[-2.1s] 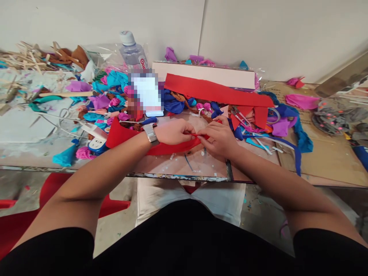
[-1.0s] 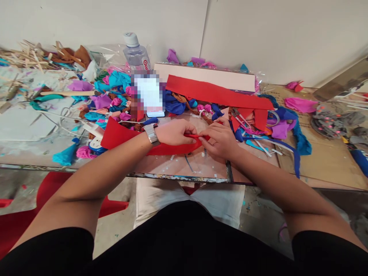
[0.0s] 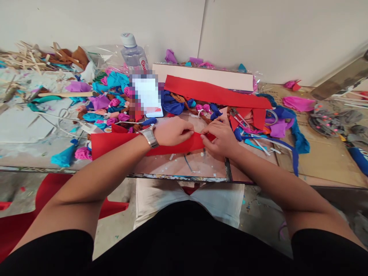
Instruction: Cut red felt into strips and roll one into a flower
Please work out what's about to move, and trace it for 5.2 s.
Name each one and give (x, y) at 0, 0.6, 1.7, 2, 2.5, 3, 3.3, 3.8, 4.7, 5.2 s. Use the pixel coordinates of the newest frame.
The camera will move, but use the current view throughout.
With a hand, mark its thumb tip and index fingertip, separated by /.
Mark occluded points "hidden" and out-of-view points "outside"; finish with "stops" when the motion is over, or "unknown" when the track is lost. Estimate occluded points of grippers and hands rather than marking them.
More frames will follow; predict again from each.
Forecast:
left hand: (192, 133)/(187, 138) (194, 140)/(190, 143) (187, 139)/(188, 142) (196, 140)/(190, 142) (195, 136)/(191, 140) (198, 136)/(193, 140) (195, 137)/(194, 140) (192, 138)/(191, 142) (196, 136)/(193, 140) (183, 136)/(187, 140)

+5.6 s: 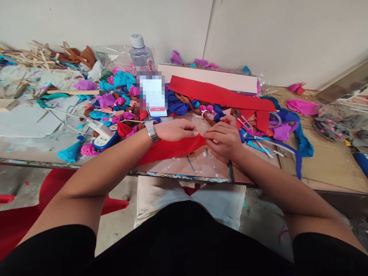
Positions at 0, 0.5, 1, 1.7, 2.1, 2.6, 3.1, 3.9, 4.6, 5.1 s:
red felt strip: (171, 149) (171, 149) (171, 149) (199, 140) (200, 141) (200, 141) (172, 150) stops
left hand: (199, 135)/(193, 139) (201, 135)/(196, 139) (201, 134)/(197, 138) (201, 133)/(197, 134) (200, 134)/(198, 135) (199, 134)/(198, 136) (199, 136)/(195, 140) (199, 142)/(191, 144) (196, 144)/(190, 145) (199, 141)/(194, 144)

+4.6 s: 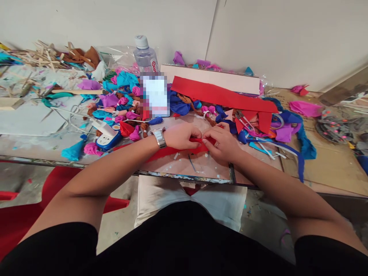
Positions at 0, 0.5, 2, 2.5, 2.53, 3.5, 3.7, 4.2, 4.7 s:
left hand: (198, 145)/(192, 145) (201, 141)/(195, 144) (204, 137)/(198, 143) (204, 136)/(198, 141) (204, 136)/(198, 141) (200, 137)/(199, 139) (192, 134)/(195, 137) (188, 131)/(191, 134) (194, 133)/(193, 137)
right hand: (203, 140)/(204, 142) (204, 139)/(205, 139) (205, 139)/(204, 139) (206, 136)/(206, 137) (205, 136)/(206, 137) (208, 135)/(208, 137) (210, 133)/(210, 136) (210, 135)/(211, 137) (208, 136)/(208, 137)

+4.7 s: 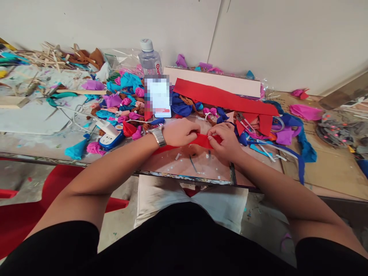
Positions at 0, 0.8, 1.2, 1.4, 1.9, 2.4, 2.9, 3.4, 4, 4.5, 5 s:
red felt strip: (171, 148) (173, 149) (173, 148) (174, 151) (173, 151) (173, 150) (173, 150) (173, 149) (174, 150) (172, 150) (205, 144)
left hand: (196, 134)/(195, 138) (192, 136)/(194, 140) (193, 133)/(193, 137) (198, 139)/(196, 143) (198, 143)/(194, 147) (196, 144)/(194, 148) (200, 141)/(195, 145) (198, 141)/(197, 144) (201, 139)/(196, 144) (203, 139)/(195, 143) (204, 139)/(201, 142)
right hand: (210, 137)/(209, 138) (208, 139)/(207, 140) (210, 137)/(209, 138) (208, 139)/(207, 140) (206, 142)/(205, 142) (205, 141)/(203, 143) (205, 142)/(203, 143) (206, 140)/(205, 141) stops

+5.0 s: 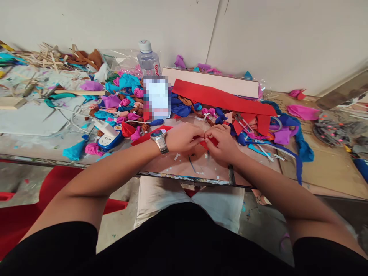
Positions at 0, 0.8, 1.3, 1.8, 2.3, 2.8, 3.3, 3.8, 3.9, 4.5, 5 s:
red felt strip: (204, 144) (204, 145) (172, 148) (172, 149) (172, 151) (171, 150) (172, 151) (171, 152) (171, 152) (171, 151) (169, 149)
left hand: (203, 140)/(200, 142) (202, 142)/(200, 144) (196, 143)/(190, 144) (198, 144)/(192, 146) (198, 145)/(192, 148) (194, 144)/(201, 149) (201, 147)/(197, 152) (200, 140)/(201, 145) (201, 140)/(201, 145) (203, 140)/(192, 145) (202, 138)/(196, 144)

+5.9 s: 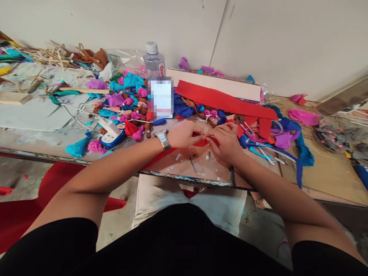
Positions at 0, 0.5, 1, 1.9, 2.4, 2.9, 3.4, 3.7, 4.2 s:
red felt strip: (170, 151) (161, 155) (203, 144) (168, 150) (168, 150) (169, 147) (175, 149) stops
left hand: (206, 137)/(200, 143) (206, 137)/(200, 141) (208, 140)/(202, 144) (204, 142)/(200, 144) (205, 139)/(201, 144) (199, 137)/(200, 142) (193, 141)/(193, 146) (197, 147)/(196, 150) (198, 146)/(197, 148)

